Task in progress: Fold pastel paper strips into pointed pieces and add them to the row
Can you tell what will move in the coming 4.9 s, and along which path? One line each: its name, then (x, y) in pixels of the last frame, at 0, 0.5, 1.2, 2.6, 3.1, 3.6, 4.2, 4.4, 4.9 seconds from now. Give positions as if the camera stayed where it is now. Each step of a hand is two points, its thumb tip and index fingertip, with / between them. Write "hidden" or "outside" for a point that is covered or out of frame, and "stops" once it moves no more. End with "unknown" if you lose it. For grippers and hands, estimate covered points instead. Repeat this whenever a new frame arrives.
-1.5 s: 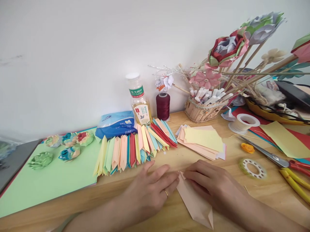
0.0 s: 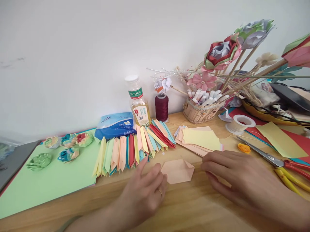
peach paper strip: (177, 171) (175, 170) (175, 171) (173, 169) (173, 168) (174, 169) (175, 169) (178, 172) (179, 188)
left hand: (165, 183)/(167, 179) (164, 176)/(165, 177) (165, 175)/(165, 181) (163, 169)/(165, 176) (168, 170)/(171, 173) (168, 186)/(172, 178) (162, 180)/(164, 180) (158, 175)/(163, 175) (175, 192)/(176, 183)
right hand: (209, 170)/(203, 175) (194, 171)/(188, 173) (190, 170)/(188, 174) (188, 167)/(189, 174) (188, 167)/(185, 171) (195, 176)/(186, 174) (202, 172)/(193, 180) (201, 187)/(196, 197) (198, 174)/(180, 172)

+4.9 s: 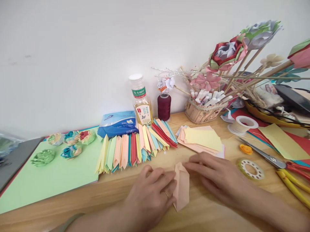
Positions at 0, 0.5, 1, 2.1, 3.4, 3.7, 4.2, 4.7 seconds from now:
peach paper strip: (181, 187) (178, 181) (179, 177) (179, 175) (178, 174) (179, 173) (181, 174) (177, 176)
left hand: (177, 191)/(178, 182) (172, 186)/(173, 189) (163, 178)/(170, 177) (171, 180)/(173, 186) (167, 176)/(169, 182) (170, 176)/(180, 176) (171, 189)/(177, 180) (171, 193)/(175, 180)
right hand: (200, 173)/(182, 171) (198, 177)/(185, 172) (194, 176)/(186, 178) (191, 173)/(190, 177) (188, 168)/(193, 176) (188, 168)/(192, 176) (188, 168)/(192, 174) outside/(180, 173)

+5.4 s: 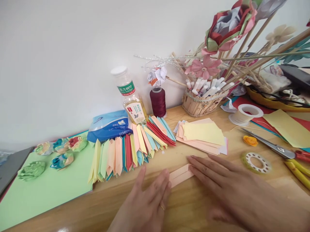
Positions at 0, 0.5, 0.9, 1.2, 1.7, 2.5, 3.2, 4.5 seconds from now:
peach paper strip: (180, 175) (175, 177) (175, 177) (176, 176) (174, 174) (176, 173) (175, 182) (180, 185)
left hand: (169, 202)/(171, 185) (159, 208)/(162, 190) (174, 188)/(172, 184) (172, 182)/(171, 188) (165, 173)/(165, 179) (158, 173)/(166, 172) (173, 182)/(173, 190) (162, 191)/(166, 188)
right hand: (206, 209)/(190, 168) (197, 191)/(179, 180) (191, 187)/(180, 180) (190, 185)/(182, 181) (184, 166)/(185, 173) (194, 165)/(187, 170) (185, 184)/(181, 187) (200, 182)/(196, 184)

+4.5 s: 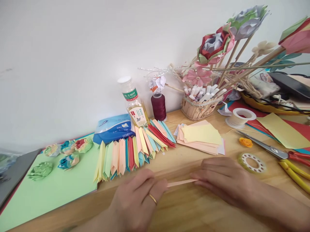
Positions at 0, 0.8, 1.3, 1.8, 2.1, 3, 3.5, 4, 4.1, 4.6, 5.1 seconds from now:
peach paper strip: (179, 183) (138, 141) (143, 140) stops
pale yellow paper strip: (202, 133) (202, 133) (201, 134) (200, 135) (199, 134) (177, 171) (179, 170) (178, 169) (178, 169) (180, 167) (179, 162)
left hand: (162, 185)/(166, 184) (135, 151)/(130, 161) (165, 184)/(150, 197) (177, 203)/(161, 209) (177, 204)/(161, 210) (166, 180)/(167, 188) (159, 172)/(162, 177) (158, 172)/(162, 171) (157, 171)/(162, 171) (162, 173)/(171, 165) (160, 178)/(168, 164)
right hand: (197, 179)/(193, 181) (220, 140)/(223, 155) (210, 136)/(205, 130) (209, 144)/(200, 138) (206, 143)/(200, 141) (193, 165)/(195, 171) (194, 163)/(194, 160) (194, 160)/(197, 162) (194, 160)/(197, 161) (196, 157)/(198, 163) (181, 230)/(170, 170)

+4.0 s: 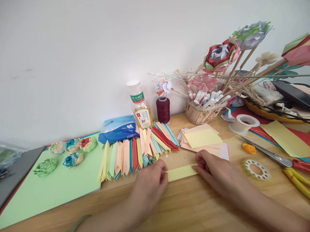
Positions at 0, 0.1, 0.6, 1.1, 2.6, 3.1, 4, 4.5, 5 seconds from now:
pale yellow paper strip: (181, 173) (181, 173) (184, 170) (183, 165) (180, 167) (180, 168) (177, 219) (168, 229) (167, 231)
left hand: (161, 174)/(165, 174) (160, 174)/(165, 173) (165, 175)/(174, 168) (163, 181)/(171, 166) (160, 193)/(167, 177) (166, 188)/(179, 173) (148, 191)/(160, 185) (156, 229)/(171, 217) (155, 216)/(165, 217)
right hand: (197, 164)/(200, 166) (198, 164)/(200, 166) (200, 161)/(201, 167) outside/(174, 173) (205, 215)/(195, 169) (189, 197)/(185, 172) outside/(197, 222) (185, 224)/(176, 221) outside/(173, 229)

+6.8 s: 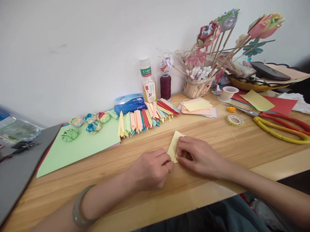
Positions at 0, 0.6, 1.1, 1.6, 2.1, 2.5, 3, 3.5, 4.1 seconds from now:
pale yellow paper strip: (175, 147) (178, 154) (185, 160) (182, 158) (182, 160) (181, 160) (181, 161) (182, 160) (173, 139)
left hand: (169, 164)/(172, 168) (170, 159)/(166, 164) (169, 154)/(166, 157) (166, 150)/(166, 149) (167, 150)/(164, 151) (167, 150)/(167, 149) (167, 150)/(168, 149) (162, 151)/(168, 149) (166, 151)/(171, 149)
right hand: (179, 156)/(182, 159) (190, 156)/(180, 161) (181, 147)/(179, 151) (173, 140)/(173, 143) (173, 145)/(173, 147) (174, 146)/(172, 148) (175, 146)/(171, 147) (189, 142)/(187, 151) (182, 144)/(178, 147)

